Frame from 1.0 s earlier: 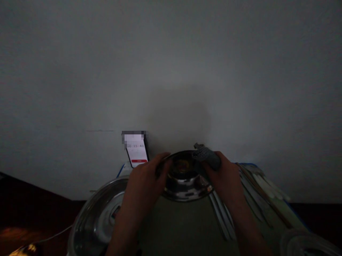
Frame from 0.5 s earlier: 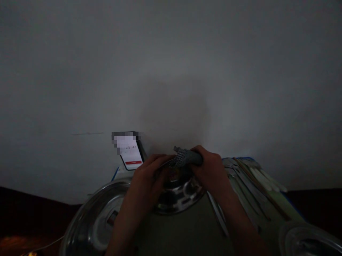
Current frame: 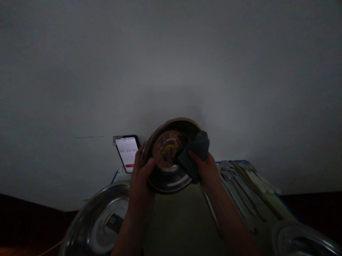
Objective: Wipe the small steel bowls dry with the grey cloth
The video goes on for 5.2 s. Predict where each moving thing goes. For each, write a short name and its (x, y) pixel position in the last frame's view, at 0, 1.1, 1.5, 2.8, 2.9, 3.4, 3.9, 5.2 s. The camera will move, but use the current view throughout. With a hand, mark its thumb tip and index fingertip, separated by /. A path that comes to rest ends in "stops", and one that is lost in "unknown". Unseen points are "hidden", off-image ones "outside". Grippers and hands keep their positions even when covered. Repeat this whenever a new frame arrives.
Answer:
small steel bowl: (171, 155) (176, 169) (169, 150) (178, 180) (176, 174) (172, 156) (170, 157) (176, 169)
grey cloth: (194, 153) (201, 145) (190, 154) (196, 150) (201, 147) (190, 150) (194, 146) (196, 152)
left hand: (153, 155)/(150, 141) (167, 164)/(164, 146) (163, 161)/(147, 142) (170, 172)/(169, 148) (168, 169)/(168, 146) (161, 165)/(155, 140) (155, 160)/(156, 141) (160, 164)/(166, 149)
right hand: (190, 150)/(189, 146) (194, 149)/(198, 144) (186, 150)/(184, 148) (196, 156)/(196, 149) (195, 153)/(196, 146) (185, 151)/(187, 147) (187, 150)/(187, 149) (193, 155)/(194, 144)

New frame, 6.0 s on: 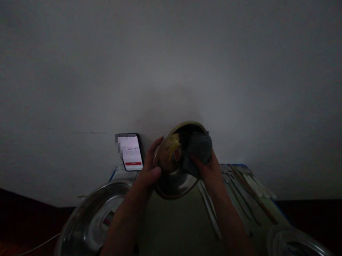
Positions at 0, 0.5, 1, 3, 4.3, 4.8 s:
small steel bowl: (177, 161) (168, 148) (168, 177) (169, 157) hidden (177, 154)
grey cloth: (198, 151) (190, 152) (205, 145) (191, 150) (187, 172) (158, 189)
left hand: (167, 165)/(163, 139) (140, 157)/(149, 149) (145, 177)/(158, 160) (150, 151)/(159, 143) unknown
right hand: (192, 155)/(197, 146) (186, 155)/(196, 146) (196, 153)/(202, 148) (190, 155)/(194, 149) (190, 193)/(176, 182) (176, 199)/(163, 189)

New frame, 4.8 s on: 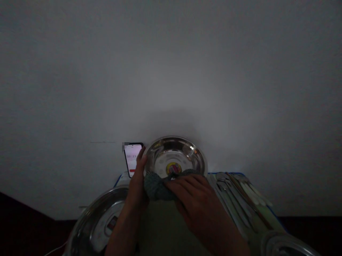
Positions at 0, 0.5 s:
grey cloth: (159, 186) (170, 188)
left hand: (146, 153)/(148, 147) (151, 155)/(158, 150)
right hand: (173, 195)/(163, 186) (181, 191)/(170, 182)

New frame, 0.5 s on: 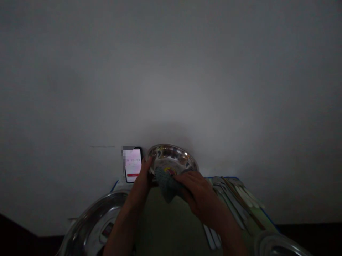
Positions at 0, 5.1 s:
small steel bowl: (172, 162) (182, 208)
grey cloth: (169, 185) (206, 191)
left hand: (151, 155)/(157, 153) (161, 182)/(164, 159)
right hand: (178, 187)/(169, 179) (206, 174)/(195, 177)

